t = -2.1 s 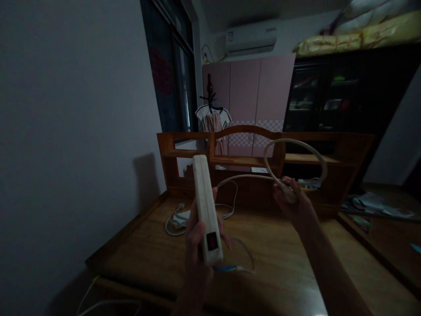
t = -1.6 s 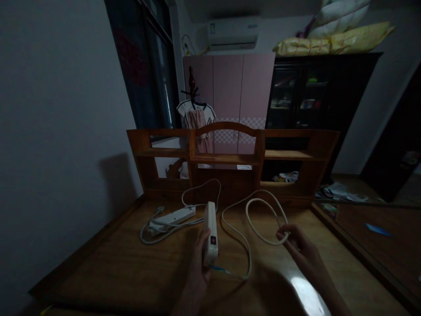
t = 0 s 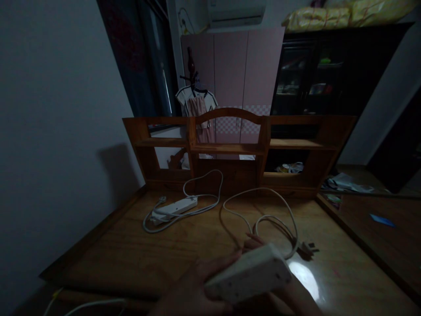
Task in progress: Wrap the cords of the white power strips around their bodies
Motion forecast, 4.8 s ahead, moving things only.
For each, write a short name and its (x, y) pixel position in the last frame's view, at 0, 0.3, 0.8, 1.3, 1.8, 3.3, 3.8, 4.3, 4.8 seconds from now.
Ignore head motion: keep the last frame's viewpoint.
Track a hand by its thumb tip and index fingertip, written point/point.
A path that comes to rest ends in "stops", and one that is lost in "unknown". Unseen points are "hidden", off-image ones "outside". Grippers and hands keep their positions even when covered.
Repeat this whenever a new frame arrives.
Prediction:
white Philips power strip with cord: (249, 273) (245, 298) (238, 278) (238, 281) (237, 283) (224, 262) (197, 223) (202, 208) (227, 251)
left hand: (232, 304)/(238, 255) (227, 284)/(238, 276) (225, 301)/(228, 259) (222, 306)/(229, 259) (221, 306)/(226, 249) (217, 287)/(208, 246) (199, 242)/(183, 222) (203, 222)/(189, 208) (222, 267)/(223, 241)
right hand: (239, 257)/(240, 254) (248, 241)/(249, 240) (242, 250)/(245, 248) (249, 239)/(243, 241) (259, 238)/(249, 239) (263, 220)/(258, 214) (243, 231)/(238, 220) (243, 263)/(222, 238) (231, 269)/(223, 270)

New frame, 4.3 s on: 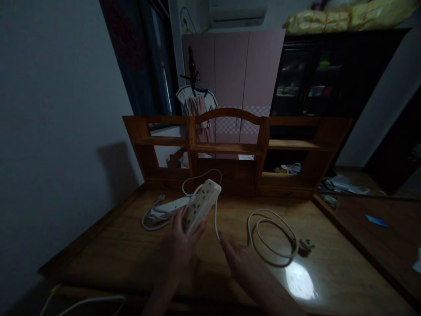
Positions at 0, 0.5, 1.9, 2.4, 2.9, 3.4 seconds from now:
white Philips power strip with cord: (201, 205) (225, 248) (209, 209) (208, 224) (196, 226) (167, 224)
left hand: (202, 219)/(188, 206) (220, 264)/(221, 238) (209, 223)/(192, 206) (203, 245)/(191, 214) (194, 239)/(186, 219) (168, 227)/(167, 231)
right hand: (240, 260)/(220, 235) (228, 264)/(220, 265) (228, 241)/(213, 230) (235, 229)/(225, 224) (282, 204)/(274, 211) (282, 221)/(275, 221)

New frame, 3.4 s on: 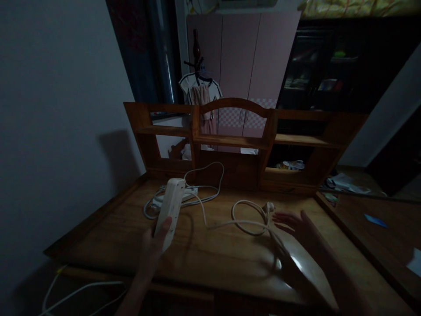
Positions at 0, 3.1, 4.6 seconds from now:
white Philips power strip with cord: (169, 213) (198, 234) (211, 230)
left hand: (171, 216)/(169, 221) (193, 247)/(193, 221) (207, 244)/(200, 217)
right hand: (285, 216)/(278, 216) (313, 189)/(308, 186) (293, 207)/(290, 190)

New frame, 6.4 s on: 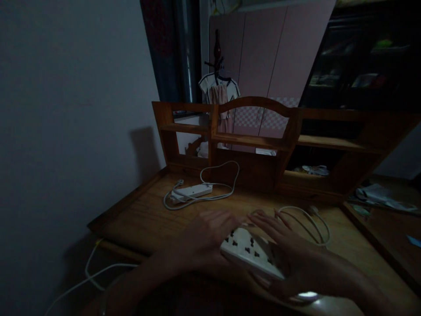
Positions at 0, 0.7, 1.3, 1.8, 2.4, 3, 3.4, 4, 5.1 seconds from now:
white Philips power strip with cord: (250, 253) (257, 241) (232, 215) (237, 216) (230, 211) (232, 208) (228, 229) (229, 244) (230, 211)
left hand: (243, 268)/(250, 223) (256, 271)/(242, 211) (235, 225)/(223, 201) (226, 214)/(222, 205) (214, 208)/(211, 205) (210, 204)/(213, 199) unknown
right hand: (274, 287)/(256, 220) (269, 268)/(263, 225) (270, 262)/(257, 243) (262, 251)/(258, 246) (268, 260)/(264, 251) (256, 278)/(245, 264) (297, 271)/(307, 279) (302, 247)/(300, 260) (264, 239)/(255, 243)

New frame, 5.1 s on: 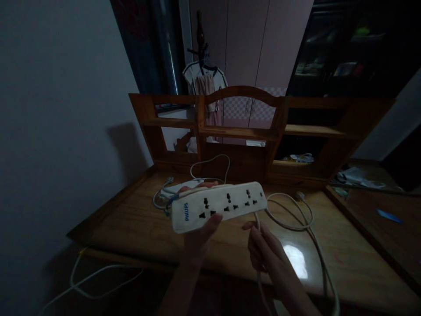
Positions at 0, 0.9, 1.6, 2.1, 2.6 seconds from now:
white Philips power strip with cord: (219, 205) (261, 269) (217, 197) (215, 211) (233, 237)
left hand: (219, 209)/(198, 189) (209, 259)/(246, 223) (197, 195)/(199, 188) (213, 207)/(208, 194) (218, 217)/(220, 211)
right hand: (254, 229)/(246, 234) (239, 207)/(240, 207) (237, 225)/(227, 212) (243, 251)/(237, 251) (232, 223)/(239, 214)

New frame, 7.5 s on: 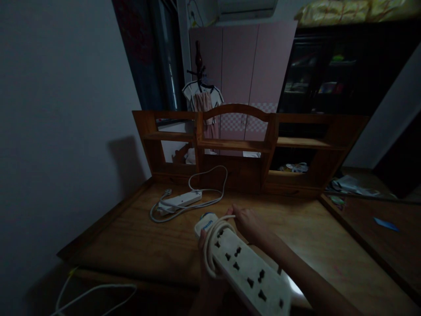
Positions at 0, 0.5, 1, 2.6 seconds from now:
white Philips power strip with cord: (238, 262) (231, 254) (230, 242) (227, 222)
right hand: (236, 217)/(230, 215) (236, 224)/(232, 223) (243, 221)/(234, 225) (244, 252)/(235, 223)

